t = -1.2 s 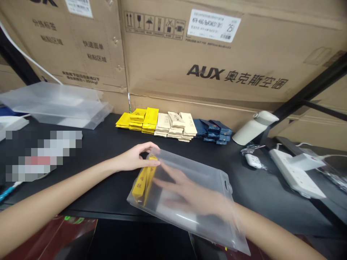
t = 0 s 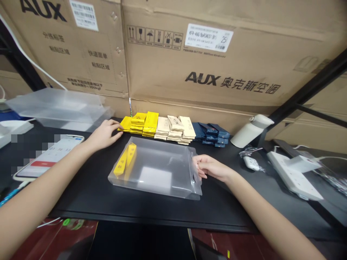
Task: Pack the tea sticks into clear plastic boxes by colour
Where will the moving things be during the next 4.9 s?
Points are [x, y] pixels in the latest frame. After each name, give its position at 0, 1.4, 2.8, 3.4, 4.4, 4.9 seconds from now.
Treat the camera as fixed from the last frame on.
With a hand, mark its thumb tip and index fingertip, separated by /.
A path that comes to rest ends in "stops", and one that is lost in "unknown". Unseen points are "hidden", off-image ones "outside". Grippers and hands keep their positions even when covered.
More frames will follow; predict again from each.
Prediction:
clear plastic box: [156, 169] [155, 169] [156, 170] [147, 160] [149, 160] [150, 162]
yellow tea packet: [126, 123] [159, 165] [186, 156] [200, 156] [185, 152] [177, 169]
left hand: [123, 133]/[123, 132] [151, 152]/[152, 153] [151, 157]/[154, 146] [140, 150]/[140, 136] stops
right hand: [194, 168]/[199, 169] [194, 156]/[192, 155] [191, 162]/[191, 154] [205, 149]/[204, 150] [194, 160]/[188, 149] [188, 166]/[179, 162]

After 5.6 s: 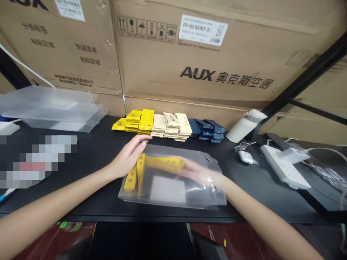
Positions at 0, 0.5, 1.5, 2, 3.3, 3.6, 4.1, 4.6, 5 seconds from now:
clear plastic box: [171, 178] [176, 184] [154, 163] [153, 161] [151, 166] stops
yellow tea packet: [131, 178] [134, 186] [117, 164] [112, 160] stops
yellow tea packet: [141, 170] [143, 176] [123, 154] [118, 152] stops
yellow tea packet: [165, 164] [154, 189] [128, 163] [123, 160] stops
yellow tea packet: [119, 124] [119, 124] [119, 124] [119, 122] [159, 158] [167, 157] [166, 166] [167, 166] [199, 134]
left hand: [146, 143]/[153, 140] [156, 156]/[157, 152] [138, 144]/[135, 135] [120, 136]/[118, 128] [156, 167]/[161, 152] [155, 166]/[159, 146] [154, 164]/[160, 152] [154, 164]/[159, 153] [134, 135]/[134, 130]
right hand: [175, 170]/[165, 156] [173, 213]/[155, 187] [185, 159]/[184, 163] [196, 149]/[197, 152] [176, 170]/[171, 156] [184, 157]/[181, 152] [174, 180]/[174, 149] [173, 181]/[173, 152] [207, 140]/[195, 137]

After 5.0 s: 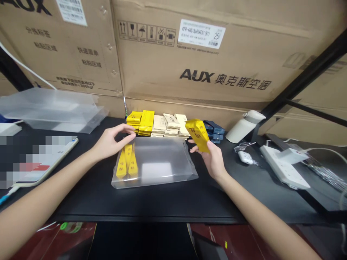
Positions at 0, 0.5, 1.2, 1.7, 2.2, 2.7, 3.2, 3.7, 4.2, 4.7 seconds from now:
clear plastic box: [155, 162] [151, 162] [146, 159] [146, 160] [145, 160] [145, 162] [150, 167] [156, 168] [164, 175] [171, 179]
yellow tea packet: [122, 164] [122, 164] [122, 164] [122, 164] [122, 164] [122, 164] [114, 167] [118, 170] [126, 176] [131, 179]
yellow tea packet: [128, 154] [128, 154] [128, 154] [128, 154] [128, 154] [128, 154] [122, 159] [125, 160] [134, 165] [139, 168]
yellow tea packet: [133, 163] [133, 163] [133, 163] [133, 163] [133, 163] [133, 163] [125, 167] [130, 169] [138, 176] [145, 179]
yellow tea packet: [198, 135] [197, 142] [181, 149] [182, 156] [177, 157] [176, 167] [171, 156] [171, 157] [161, 170] [151, 168]
left hand: [135, 136]/[134, 132] [131, 147]/[137, 139] [127, 146]/[134, 138] [128, 146]/[134, 139] [128, 146]/[134, 140] [128, 146]/[134, 139] [131, 150]/[138, 143] [135, 152]/[141, 143] [142, 157]/[148, 147] [149, 159]/[153, 150]
right hand: [206, 140]/[194, 138] [201, 139]/[201, 140] [190, 148]/[186, 147] [189, 150]/[187, 148] [187, 153]/[181, 152] [185, 162]/[180, 163] [184, 158]/[176, 157] [185, 158]/[176, 157] [178, 168]/[167, 159] [173, 187]/[159, 173]

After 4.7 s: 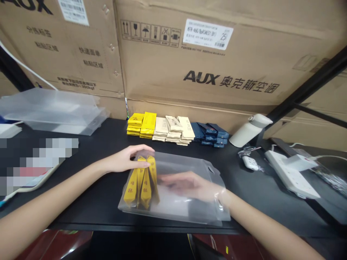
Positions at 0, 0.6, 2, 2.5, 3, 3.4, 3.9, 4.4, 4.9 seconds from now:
clear plastic box: [173, 187] [166, 177] [158, 172] [156, 169] [155, 169] [155, 169] [156, 171] [157, 167] [157, 168]
yellow tea packet: [132, 186] [129, 178] [121, 169] stops
yellow tea packet: [140, 176] [136, 168] [129, 160] stops
yellow tea packet: [146, 187] [141, 178] [133, 168] stops
yellow tea packet: [153, 176] [146, 167] [140, 157] stops
yellow tea packet: [136, 118] [136, 118] [154, 123] [205, 153] [204, 162] [193, 158] [194, 177] [195, 170] [185, 173]
left hand: [150, 165]/[154, 155] [149, 155]/[149, 151] [142, 138]/[142, 140] [148, 149]/[147, 139] [140, 146]/[138, 141] [140, 150]/[140, 143] stops
right hand: [175, 197]/[161, 181] [180, 172]/[173, 168] [200, 151]/[196, 149] [207, 147]/[205, 146] [204, 155]/[204, 158] [200, 158]/[196, 153] [200, 169]/[198, 169] [197, 158]/[197, 161] [201, 168]/[187, 156]

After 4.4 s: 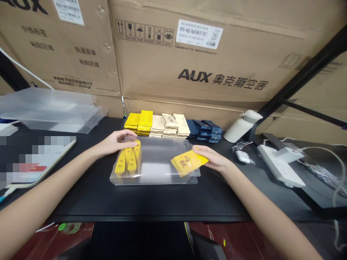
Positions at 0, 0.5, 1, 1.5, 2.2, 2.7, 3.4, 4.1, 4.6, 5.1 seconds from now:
clear plastic box: [154, 161] [155, 162] [173, 184] [179, 185] [157, 158] [156, 158] stops
yellow tea packet: [121, 162] [121, 162] [133, 177] [138, 181] [118, 160] stops
yellow tea packet: [128, 154] [128, 154] [141, 168] [146, 170] [128, 149] stops
yellow tea packet: [132, 160] [132, 160] [144, 178] [149, 181] [132, 159] stops
yellow tea packet: [138, 152] [138, 152] [155, 165] [158, 168] [137, 148] stops
yellow tea packet: [189, 162] [180, 164] [159, 183] [160, 184] [142, 158] stops
yellow tea packet: [133, 118] [133, 118] [133, 118] [133, 118] [133, 118] [133, 118] [123, 113] [161, 146] [170, 151] [198, 146]
left hand: [137, 144]/[137, 139] [139, 144]/[138, 139] [155, 157]/[154, 150] [157, 158]/[156, 152] [126, 123]/[126, 123] [129, 123]/[129, 120] [118, 117]/[114, 115] [145, 151]/[140, 147] [152, 163]/[140, 168] [138, 138]/[135, 133]
right hand: [192, 151]/[193, 155] [196, 160]/[183, 149] [168, 175]/[164, 173] [167, 178]/[169, 171] [187, 145]/[190, 148] [184, 148]/[187, 150] [183, 148]/[187, 152] [179, 167]/[186, 135] [189, 157]/[179, 141] [208, 138]/[199, 134]

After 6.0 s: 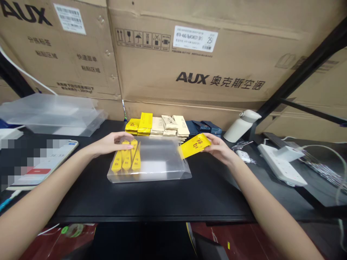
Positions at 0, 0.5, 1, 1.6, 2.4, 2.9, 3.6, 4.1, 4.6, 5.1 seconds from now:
clear plastic box: [149, 160] [149, 159] [151, 159] [156, 165] [179, 184] [179, 184] [180, 190] [161, 171] [159, 167] [159, 167]
yellow tea packet: [117, 161] [117, 161] [117, 161] [122, 166] [139, 183] [138, 184] [139, 187] [123, 170] [126, 166] [126, 166]
yellow tea packet: [124, 153] [124, 153] [124, 153] [128, 157] [146, 171] [145, 172] [147, 174] [131, 160] [133, 155] [133, 155]
yellow tea packet: [127, 160] [127, 160] [127, 160] [132, 166] [150, 183] [150, 183] [151, 190] [134, 170] [136, 167] [136, 167]
yellow tea packet: [133, 150] [133, 150] [133, 150] [140, 154] [157, 167] [155, 168] [157, 174] [140, 159] [141, 156] [141, 156]
yellow tea packet: [136, 160] [136, 160] [136, 160] [141, 165] [160, 182] [161, 180] [163, 195] [145, 172] [146, 168] [146, 168]
yellow tea packet: [195, 145] [184, 152] [180, 156] [168, 169] [168, 184] [166, 168] [165, 176] [149, 159] [149, 156] [149, 156]
yellow tea packet: [133, 124] [133, 124] [133, 124] [133, 124] [133, 124] [133, 124] [133, 124] [133, 124] [132, 125] [126, 123]
left hand: [133, 146]/[135, 140] [133, 147]/[136, 140] [134, 147]/[135, 141] [139, 151]/[139, 144] [157, 165]/[157, 155] [157, 165]/[156, 155] [159, 167]/[160, 157] [141, 152]/[143, 145] [128, 128]/[127, 128] [121, 129]/[121, 128]
right hand: [205, 149]/[201, 135] [196, 158]/[191, 143] [191, 160]/[188, 144] [181, 166]/[173, 161] [172, 165]/[170, 166] [173, 169]/[166, 157] [170, 186]/[158, 160] [187, 157]/[191, 161] [199, 160]/[202, 162] [199, 159]/[201, 161]

